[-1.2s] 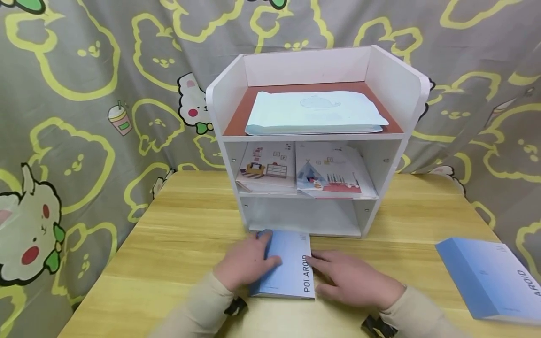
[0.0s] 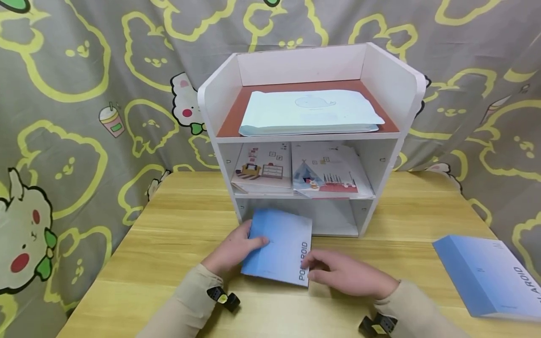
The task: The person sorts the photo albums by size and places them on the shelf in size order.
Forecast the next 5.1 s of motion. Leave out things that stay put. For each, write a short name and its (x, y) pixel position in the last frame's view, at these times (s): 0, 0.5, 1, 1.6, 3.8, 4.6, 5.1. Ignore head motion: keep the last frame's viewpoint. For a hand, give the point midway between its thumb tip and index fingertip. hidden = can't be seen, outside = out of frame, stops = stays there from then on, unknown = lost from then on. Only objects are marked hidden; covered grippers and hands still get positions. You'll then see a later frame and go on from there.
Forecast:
blue Polaroid photo album stack: (278, 246) (271, 223) (273, 213) stops
blue Polaroid photo album stack: (493, 275) (493, 275) (493, 275) (493, 275) (480, 274) (390, 283) (347, 284)
left hand: (265, 232) (251, 235) (252, 238) (263, 238) (272, 255) (274, 258) (280, 260)
right hand: (306, 273) (293, 241) (291, 227) (291, 233) (459, 254) (382, 274) (339, 276)

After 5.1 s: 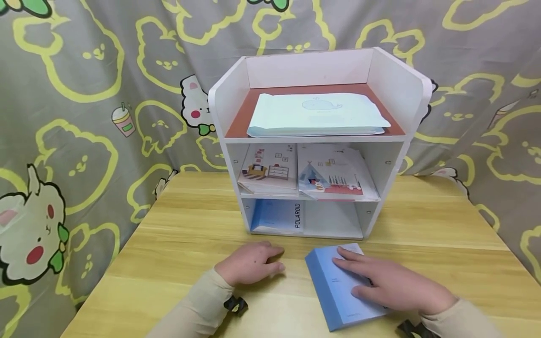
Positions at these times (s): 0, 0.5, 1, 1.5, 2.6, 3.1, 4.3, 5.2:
blue Polaroid photo album stack: (350, 284) (315, 278) (305, 284) (307, 284) (307, 250) (320, 227) (326, 216) (329, 219)
left hand: (284, 260) (292, 259) (293, 257) (294, 257) (287, 229) (297, 238) (304, 238) (314, 241)
right hand: (343, 277) (309, 271) (314, 275) (328, 281) (324, 258) (335, 234) (346, 208) (337, 220)

